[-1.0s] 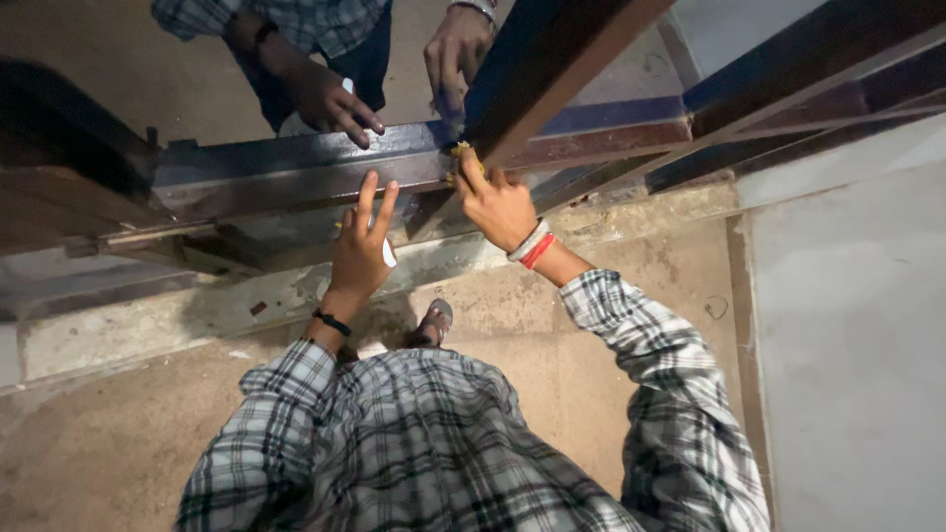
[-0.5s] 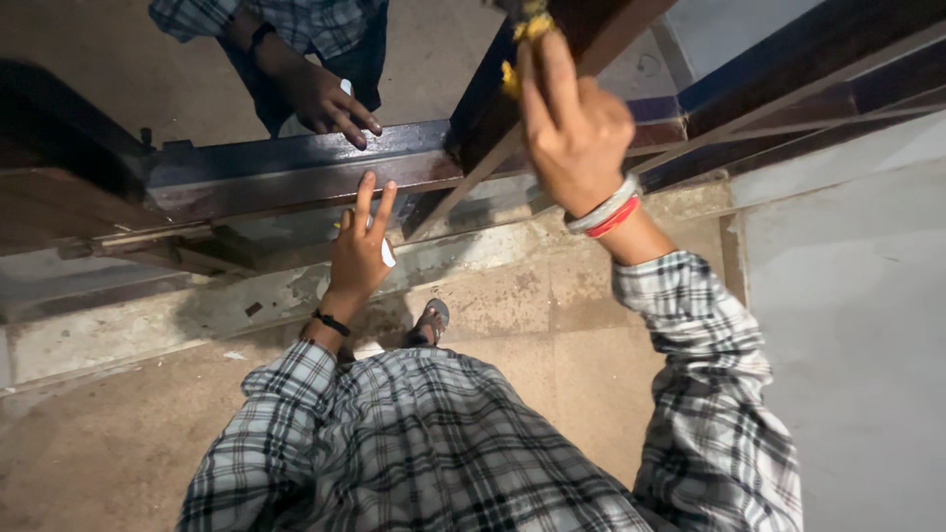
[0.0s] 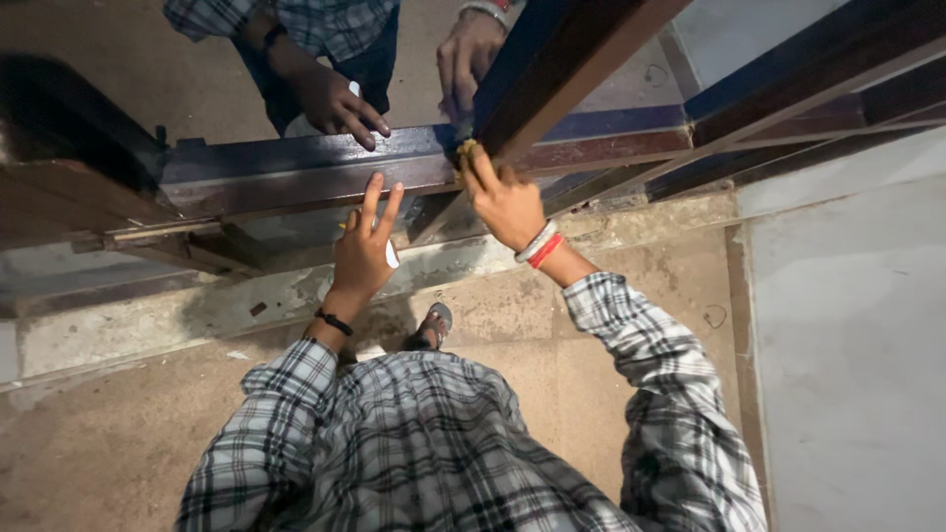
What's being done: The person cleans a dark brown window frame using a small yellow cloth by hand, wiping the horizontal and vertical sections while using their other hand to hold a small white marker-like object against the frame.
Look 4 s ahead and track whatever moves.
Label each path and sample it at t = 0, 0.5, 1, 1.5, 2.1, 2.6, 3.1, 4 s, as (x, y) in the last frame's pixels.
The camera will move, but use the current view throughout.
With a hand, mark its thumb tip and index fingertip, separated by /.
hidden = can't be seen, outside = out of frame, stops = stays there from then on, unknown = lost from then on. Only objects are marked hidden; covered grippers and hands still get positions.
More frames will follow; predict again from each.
small yellow cloth: (466, 152) (507, 99) (472, 140) (473, 137) (509, 93) (459, 156) (538, 57) (526, 58)
right hand: (484, 187)/(469, 153) (520, 126)/(513, 97) (490, 165)/(476, 136) (493, 167)/(478, 133) (523, 118)/(518, 88) (472, 191)/(461, 161) (552, 86)/(544, 52) (544, 97)/(532, 59)

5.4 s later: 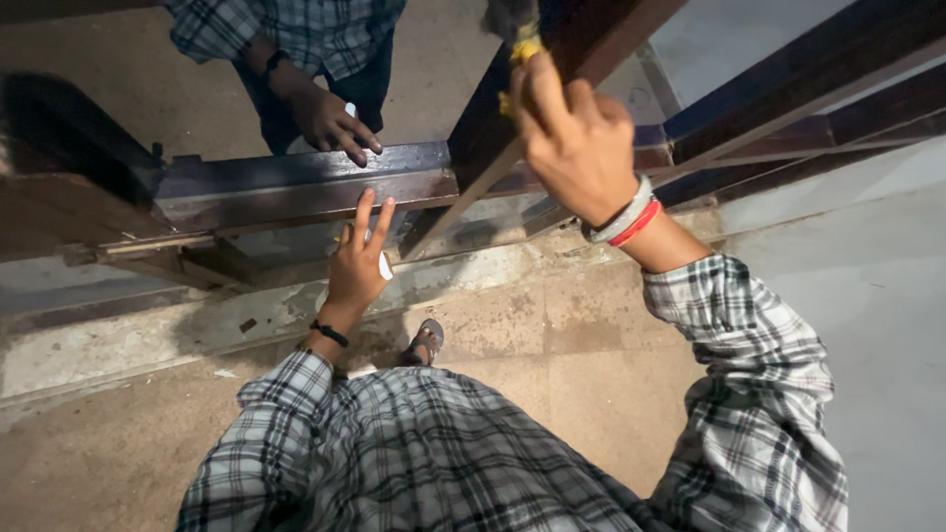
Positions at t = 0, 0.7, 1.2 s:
small yellow cloth: (520, 62) (497, 95) (511, 74)
right hand: (517, 93)/(525, 58) (508, 130)/(501, 103) (522, 111)/(515, 73)

